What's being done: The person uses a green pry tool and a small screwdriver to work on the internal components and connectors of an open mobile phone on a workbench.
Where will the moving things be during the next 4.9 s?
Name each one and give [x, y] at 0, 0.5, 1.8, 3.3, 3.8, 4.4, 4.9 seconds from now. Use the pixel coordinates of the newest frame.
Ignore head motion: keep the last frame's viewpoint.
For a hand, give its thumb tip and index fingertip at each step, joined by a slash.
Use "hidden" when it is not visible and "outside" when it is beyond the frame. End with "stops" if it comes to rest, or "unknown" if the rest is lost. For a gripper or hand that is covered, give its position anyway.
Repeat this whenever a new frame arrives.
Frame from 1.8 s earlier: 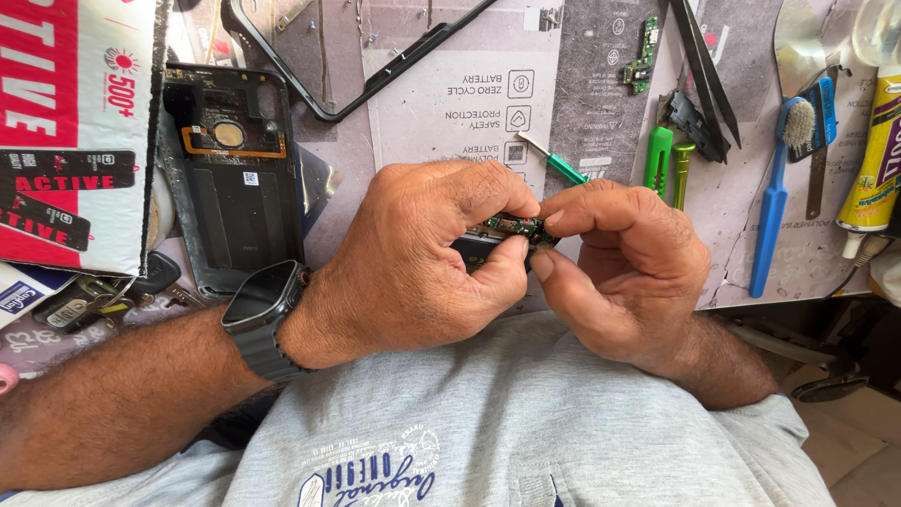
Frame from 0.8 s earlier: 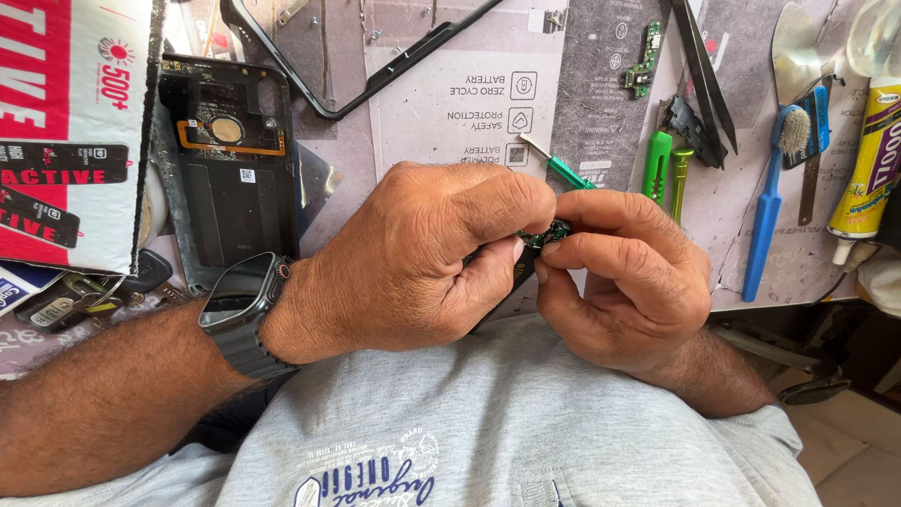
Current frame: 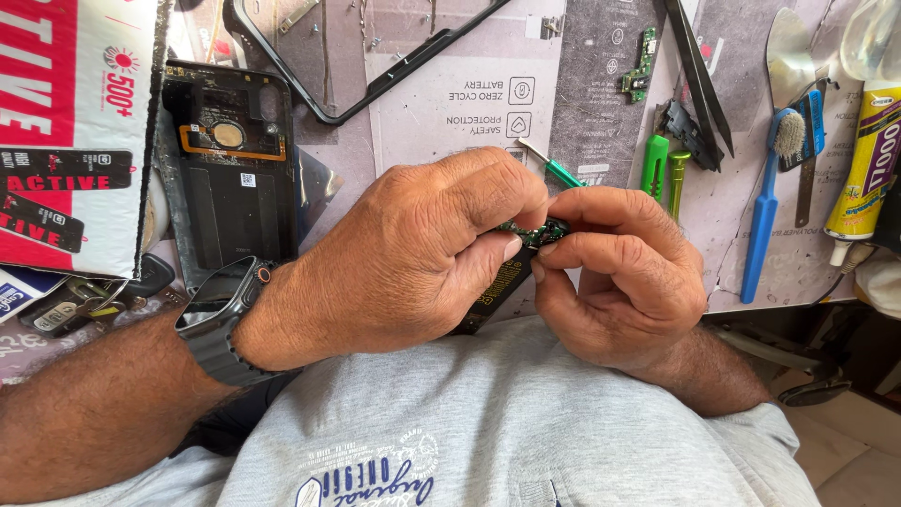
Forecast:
small green circuit board: [539, 235] [540, 227] [522, 236] [509, 219] [507, 221] stops
open phone with exposed battery: [496, 287] [497, 284] [486, 290] [479, 294] [477, 299] [475, 299] [474, 291]
left hand: [512, 242]/[533, 218] [521, 237]/[526, 210] [504, 239]/[512, 210] [480, 231]/[507, 212] [485, 232]/[514, 210] [482, 236]/[512, 211] [479, 229]/[502, 213]
right hand: [539, 254]/[553, 244] [540, 249]/[550, 242] [534, 249]/[550, 229] [532, 221]/[538, 213] [532, 223]/[537, 219] [532, 228]/[541, 219] [526, 219]/[538, 215]

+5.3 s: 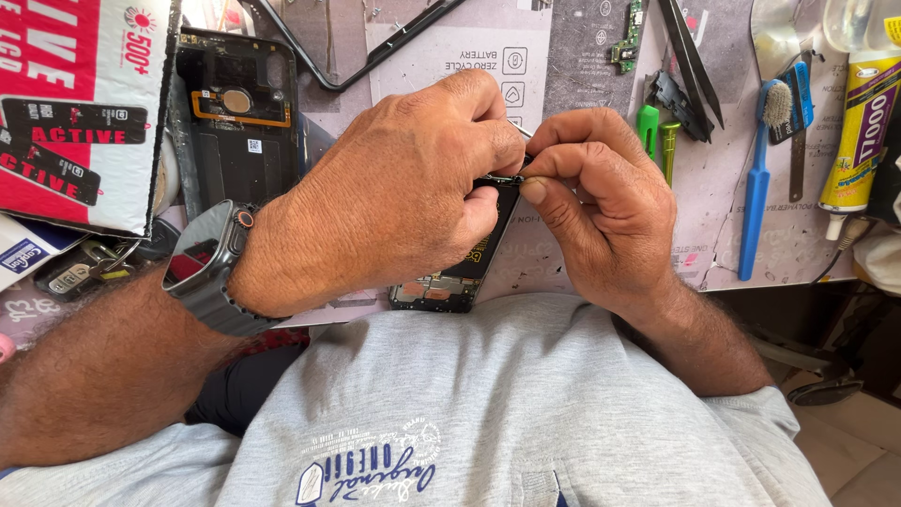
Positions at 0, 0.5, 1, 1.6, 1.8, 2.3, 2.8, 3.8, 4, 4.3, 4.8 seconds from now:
small green circuit board: [500, 179] [496, 176] [502, 176] [507, 172] [506, 174] [506, 174] [509, 177] [516, 177] [523, 177] [537, 172] [551, 166]
open phone with exposed battery: [469, 253] [466, 252] [471, 249] [484, 244] [483, 244] [481, 246] [487, 248] [488, 251] [486, 248] [487, 240] [493, 236]
left hand: [484, 188]/[501, 172] [489, 184]/[497, 167] [491, 180]/[499, 168] [510, 183]/[511, 166] [513, 186]/[510, 169] [509, 184]/[507, 172] [503, 190]/[508, 171] [510, 183]/[511, 171] [517, 185]/[513, 174] [518, 182]/[520, 167] [533, 167]/[516, 163]
right hand: [523, 184]/[530, 174] [518, 180]/[529, 171] [519, 200]/[542, 133] [528, 187]/[529, 136] [523, 188]/[535, 156] [524, 188]/[536, 171] [525, 185]/[544, 171] [529, 187]/[545, 167] [529, 207]/[553, 165] [528, 205]/[539, 179] [535, 202]/[565, 184]

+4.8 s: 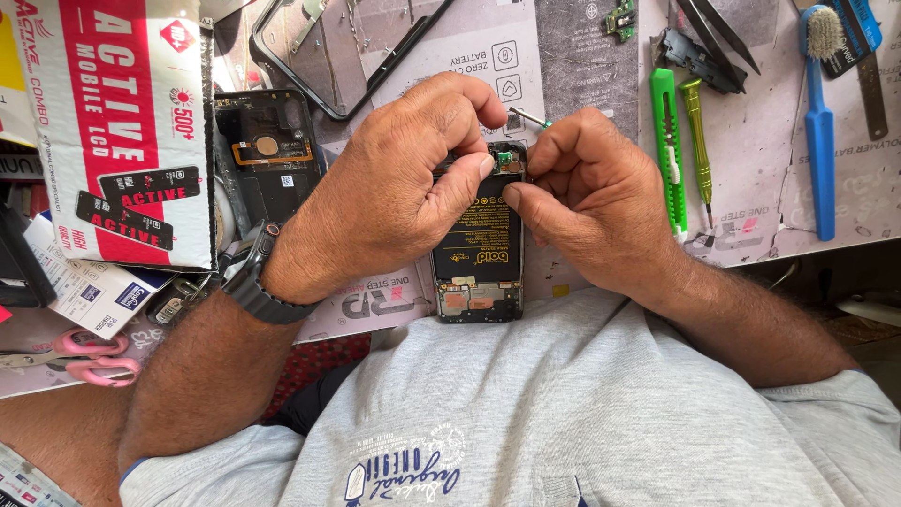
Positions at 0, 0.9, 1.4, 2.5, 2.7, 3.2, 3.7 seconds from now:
small green circuit board: [501, 159] [488, 156] [484, 152] [482, 156] [482, 156] [483, 138] [461, 145]
open phone with exposed battery: [477, 234] [470, 230] [461, 229] [458, 228] [457, 228] [464, 230] [461, 244]
left hand: [484, 163]/[464, 163] [467, 160]/[451, 164] [466, 159]/[449, 167] [464, 157]/[454, 165] [462, 161]/[453, 168] [466, 140]/[452, 145] [440, 141]/[423, 152]
right hand: [515, 195]/[539, 173] [506, 180]/[528, 166] [502, 175]/[527, 163] [508, 174]/[533, 161] [508, 173]/[532, 160] [495, 164]/[522, 151] [492, 182]/[511, 169]

